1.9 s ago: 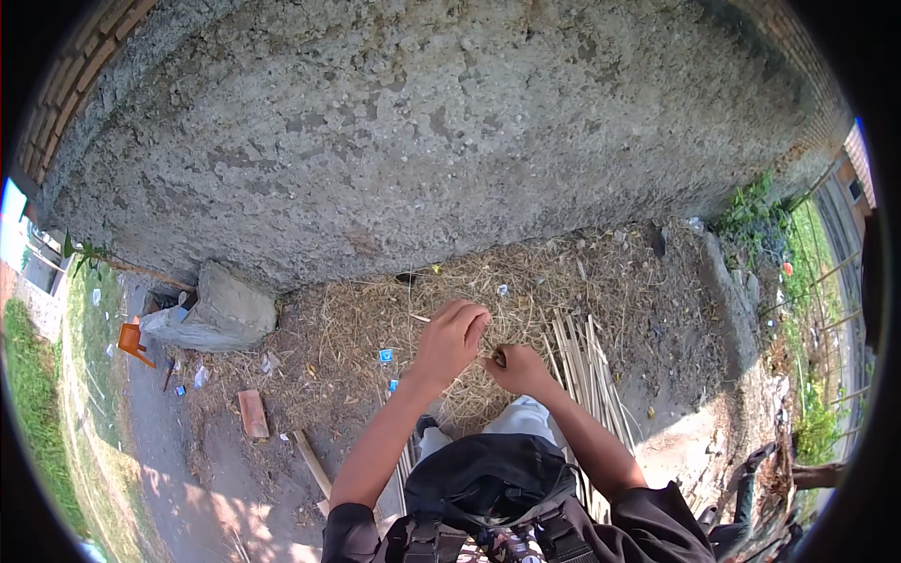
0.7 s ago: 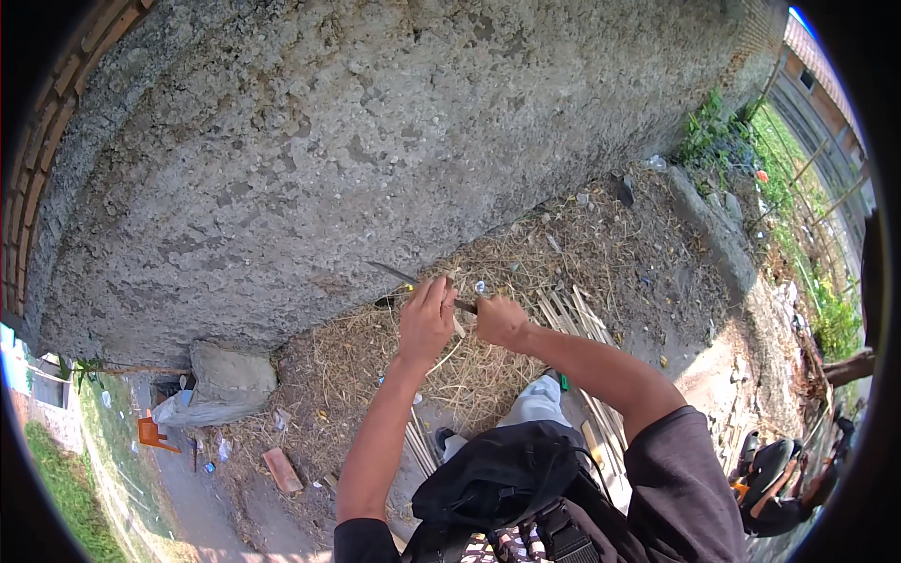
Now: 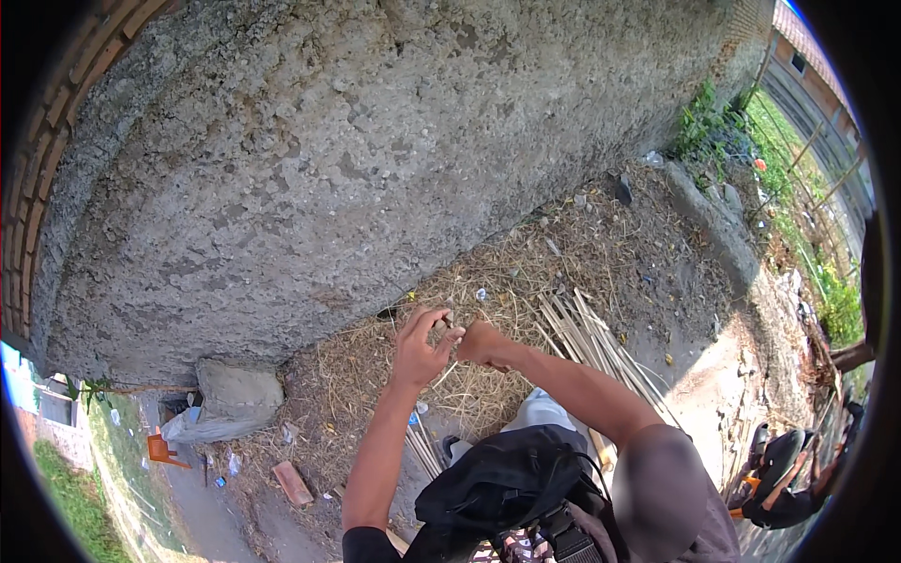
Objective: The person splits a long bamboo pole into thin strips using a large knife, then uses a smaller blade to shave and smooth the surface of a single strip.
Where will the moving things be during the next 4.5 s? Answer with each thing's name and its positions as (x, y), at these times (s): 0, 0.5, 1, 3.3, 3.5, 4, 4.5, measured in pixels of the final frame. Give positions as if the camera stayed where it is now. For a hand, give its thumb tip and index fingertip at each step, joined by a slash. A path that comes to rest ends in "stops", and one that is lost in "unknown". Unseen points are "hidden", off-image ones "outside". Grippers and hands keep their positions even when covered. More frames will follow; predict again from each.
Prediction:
large knife: (449, 325) (451, 341) (435, 346) (422, 313) (423, 314) (456, 349) (455, 344)
thick bamboo slat: (448, 352) (449, 365) (415, 336) (413, 328) (417, 343) (435, 353) (448, 354)
thin bamboo strip: hidden hidden hidden (406, 308) (415, 326) (434, 331) (450, 332)
left hand: (456, 326)/(447, 312) (448, 328)/(439, 328) (408, 321)/(412, 318) (372, 247)/(375, 268) (392, 282)/(387, 294) (433, 301)/(419, 297) (459, 302)/(445, 300)
right hand: (463, 353)/(471, 354) (468, 360)/(469, 356) (449, 371)/(452, 372) (447, 331)/(461, 336) (455, 330)/(466, 332) (471, 360)/(484, 367) (465, 347)/(478, 353)

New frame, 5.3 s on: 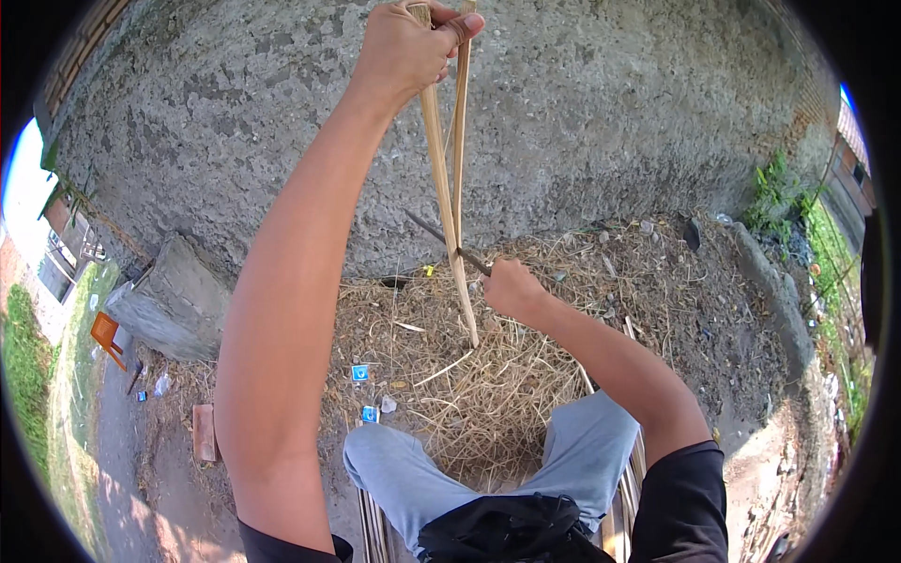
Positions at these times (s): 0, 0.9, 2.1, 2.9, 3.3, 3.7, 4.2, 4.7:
large knife: (462, 252) (476, 249) (471, 259) (477, 253) (482, 277) (467, 289) (469, 286) (478, 292)
thick bamboo slat: (442, 190) (465, 179) (451, 175) (457, 176) (442, 168) (422, 191) (424, 185) (445, 180)
thin bamboo strip: (459, 148) (487, 140) (476, 136) (484, 136) (470, 126) (443, 148) (447, 142) (469, 145)
left hand: (479, 23)/(459, 32) (530, 25)/(507, 32) (507, 24)/(494, 45) (516, 24)/(503, 42) (498, 8)/(470, 29) outside/(431, 23) (475, 3)/(435, 27) outside/(471, 25)
right hand: (493, 283)/(500, 286) (495, 254)/(515, 260) (493, 283)/(513, 299) (494, 265)/(514, 282) (477, 283)/(484, 305) (480, 316)/(503, 332) (478, 304)/(499, 309) (482, 323)/(495, 332)

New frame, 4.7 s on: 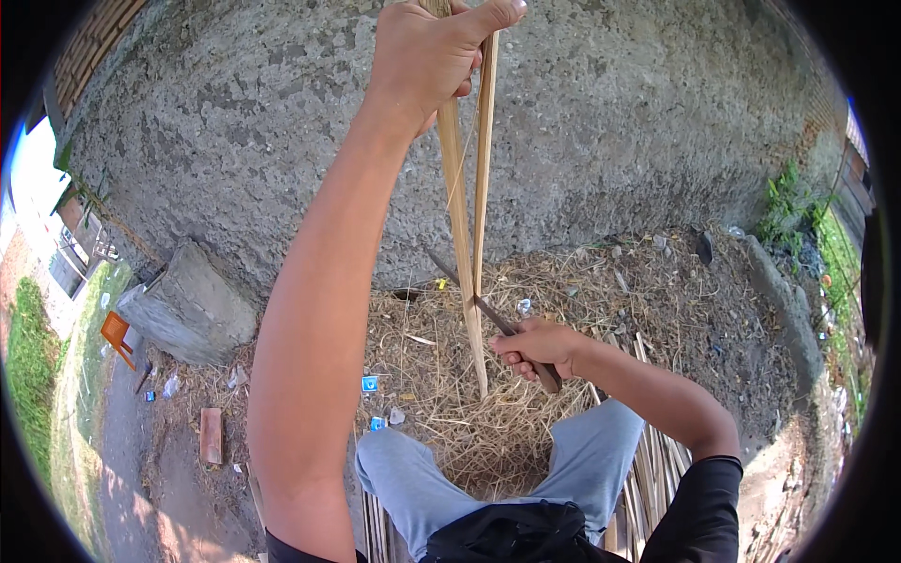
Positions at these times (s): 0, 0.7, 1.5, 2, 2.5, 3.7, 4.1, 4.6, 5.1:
large knife: (489, 311) (471, 302) (481, 300) (484, 255) (522, 170) (482, 346) (479, 340) (494, 221) (489, 387)
thick bamboo slat: (458, 204) (447, 204) (459, 205) (471, 208) (488, 221) (449, 237) (442, 230) (451, 228) (412, 233)
thin bamboo strip: (483, 169) (479, 168) (495, 167) (506, 170) (516, 192) (482, 206) (469, 207) (477, 213) (444, 217)
left hand: (519, 2)/(486, 43) (503, 2)/(479, 46) (533, 15)/(500, 55) (550, 15)/(517, 54) (579, 5)/(542, 52) (509, 3)/(490, 49) (509, 22)/(486, 48) (516, 13)/(501, 47) (433, 24)/(418, 50)
right hand: (492, 342)/(504, 352) (492, 332)/(498, 352) (500, 334)/(519, 361) (513, 296)/(532, 327) (540, 185)/(541, 232) (491, 378)/(500, 378) (481, 376)/(497, 377) (490, 259)/(498, 281) (498, 412)/(500, 412)

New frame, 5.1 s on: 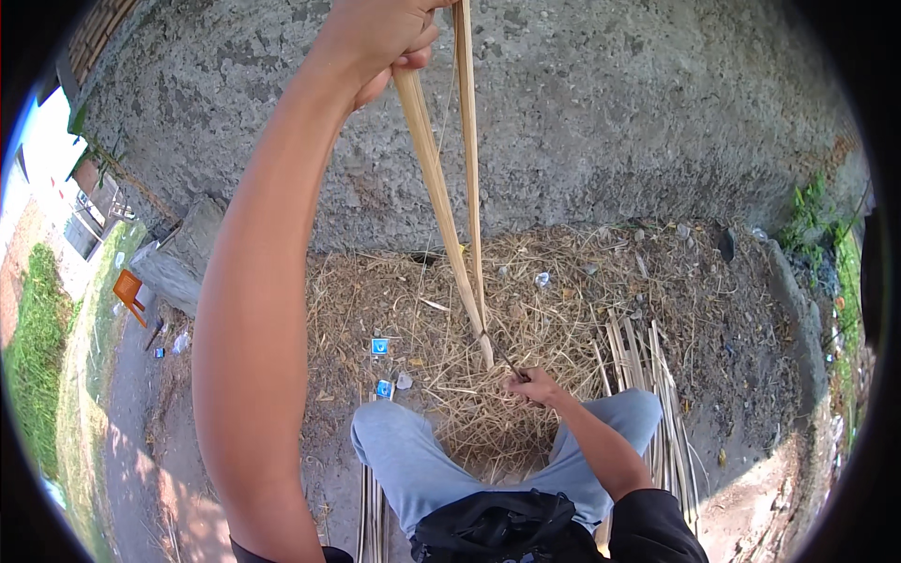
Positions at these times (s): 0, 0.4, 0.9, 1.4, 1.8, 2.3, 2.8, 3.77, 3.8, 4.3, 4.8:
large knife: (503, 358) (504, 356) (505, 342) (507, 356) (503, 350) (504, 350) (506, 354) (491, 246) (490, 247) (503, 372) (503, 376)
thick bamboo slat: (435, 183) (465, 188) (441, 189) (453, 181) (440, 170) (447, 202) (446, 180) (454, 198) (453, 197) (438, 194) (457, 196)
thin bamboo strip: (472, 169) (500, 180) (484, 180) (485, 157) (464, 163) (464, 173) (474, 166) (491, 170) (491, 170) (489, 181) (499, 188)
left hand: outside outside outside outside/(469, 11) (465, 47)/(422, 38) (472, 120)/(455, 118) (482, 124)/(467, 134) (504, 127)/(486, 133) (504, 128)/(486, 135) (493, 138)/(470, 144) (507, 138)/(457, 173)
right hand: (509, 385)/(512, 385) (501, 388)/(514, 389) (529, 373)/(533, 371) (507, 382)/(518, 391) (495, 376)/(504, 377) (500, 374)/(500, 373) (507, 380)/(508, 380) (495, 278)/(501, 275) (492, 268)/(498, 264) (500, 392)/(508, 398) (490, 388)/(499, 400)

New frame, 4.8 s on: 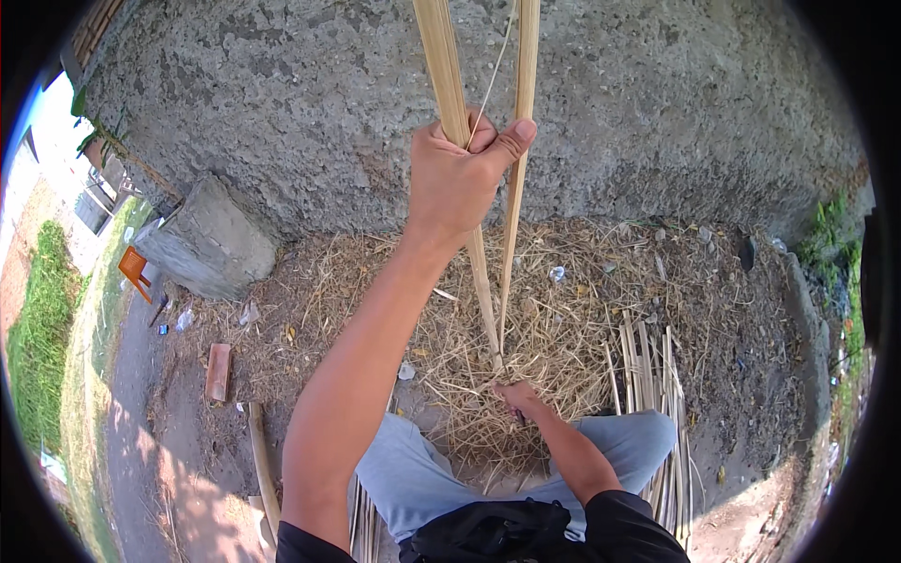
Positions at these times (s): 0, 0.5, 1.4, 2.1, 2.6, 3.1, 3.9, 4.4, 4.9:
large knife: (507, 376) (500, 378) (514, 369) (506, 301) (503, 387) (507, 381) (505, 351) (495, 352) (529, 389)
thick bamboo slat: (465, 190) (433, 193) (508, 172) (482, 191) (430, 212) (437, 231) (367, 214) (263, 182) (245, 186)
thin bamboo strip: (517, 183) (486, 194) (555, 165) (517, 196) (479, 199) (489, 213) (428, 179) (339, 143) (277, 119)
left hand: (530, 123)/(465, 162) (505, 134)/(437, 183) (577, 134)/(517, 166) (547, 117)/(535, 127) (486, 125)/(465, 132) (501, 136)/(482, 143) outside unknown
right hand: (493, 387)/(501, 401) (496, 397)/(500, 399) (515, 391)/(523, 392) (498, 314)/(497, 330) (500, 405)/(503, 413) (515, 402)/(521, 400) (500, 364)/(508, 375) (492, 369)/(497, 377) (524, 406)/(532, 403)

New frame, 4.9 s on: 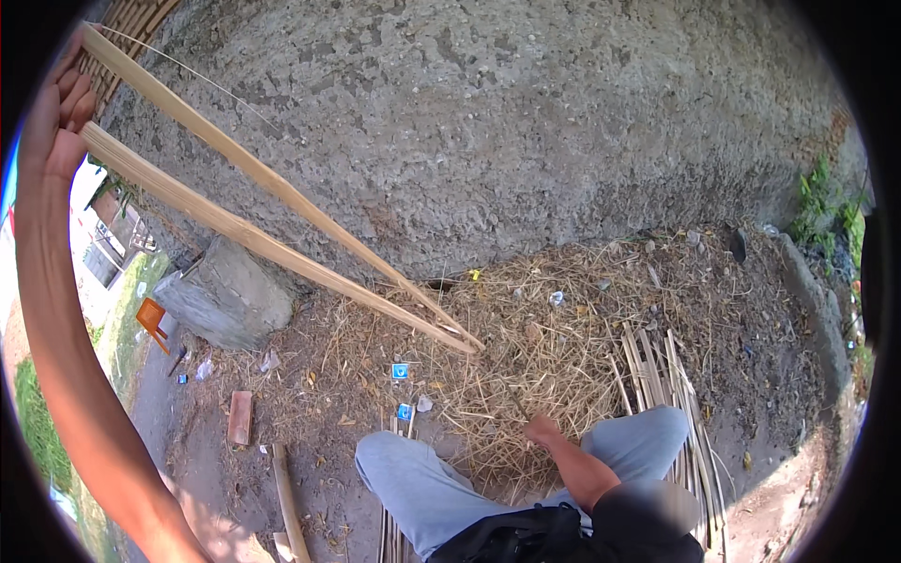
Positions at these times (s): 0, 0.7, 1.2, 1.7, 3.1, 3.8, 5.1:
large knife: (524, 410) (519, 314) (475, 315) (583, 238) (739, 364) (705, 348) hidden
thick bamboo slat: (260, 242) (306, 253) (292, 218) (321, 232) hidden hidden hidden
thin bamboo strip: (282, 190) (281, 257) (286, 237) (377, 212) (596, 335) (460, 349) (439, 339)
left hand: (86, 52)/(105, 36) (122, 87)/(142, 86) (125, 91)/(146, 94) (130, 173)/(154, 172) (536, 351)/(503, 324) (364, 419)/(360, 409) (360, 381)/(349, 372)
right hand: (522, 425)/(530, 422) (508, 363)/(521, 368) (471, 387)/(481, 366) (591, 298)/(610, 305) (725, 410)/(739, 424) (661, 390)/(674, 400) (616, 498)/(621, 500)

